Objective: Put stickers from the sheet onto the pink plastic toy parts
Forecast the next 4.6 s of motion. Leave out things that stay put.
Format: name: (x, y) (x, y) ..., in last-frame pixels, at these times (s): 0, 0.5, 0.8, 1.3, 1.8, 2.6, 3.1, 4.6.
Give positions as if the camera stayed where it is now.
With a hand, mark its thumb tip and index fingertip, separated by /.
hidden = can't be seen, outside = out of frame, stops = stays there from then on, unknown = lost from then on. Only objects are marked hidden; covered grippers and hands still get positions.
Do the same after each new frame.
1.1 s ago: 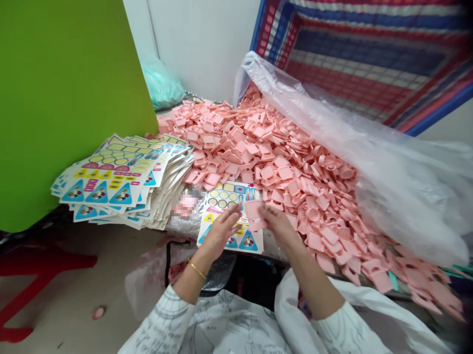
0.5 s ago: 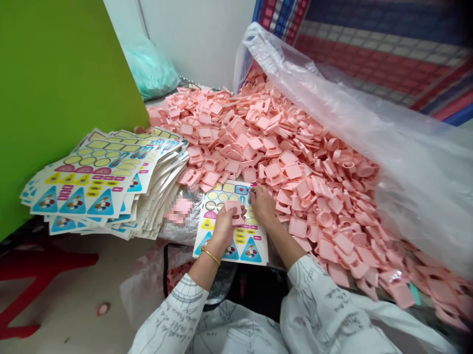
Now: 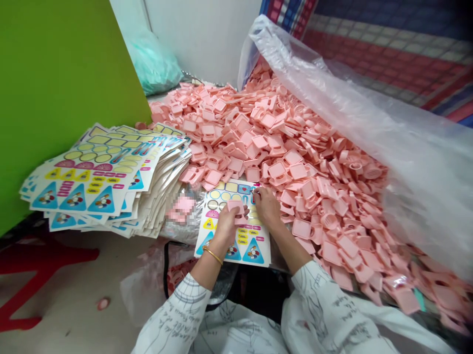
pink plastic toy part: (237, 211) (238, 212) (237, 211) (237, 212) (237, 211) (239, 230) (237, 230) (312, 281)
blue sticker with red heart: (245, 189) (245, 189) (245, 189) (245, 189) (246, 186) (239, 220) (236, 221) hidden
left hand: (243, 208)/(240, 204) (243, 208)/(240, 204) (243, 208)/(240, 204) (242, 208)/(240, 204) (242, 209)/(241, 205) (220, 208)/(241, 211) (221, 211)/(239, 212) (207, 273)/(202, 268)
right hand: (257, 193)/(254, 193) (257, 190)/(255, 191) (257, 190)/(255, 189) (255, 192)/(254, 194) (248, 180)/(258, 184) (248, 219)/(256, 228) (246, 221)/(253, 230) (306, 275)/(301, 267)

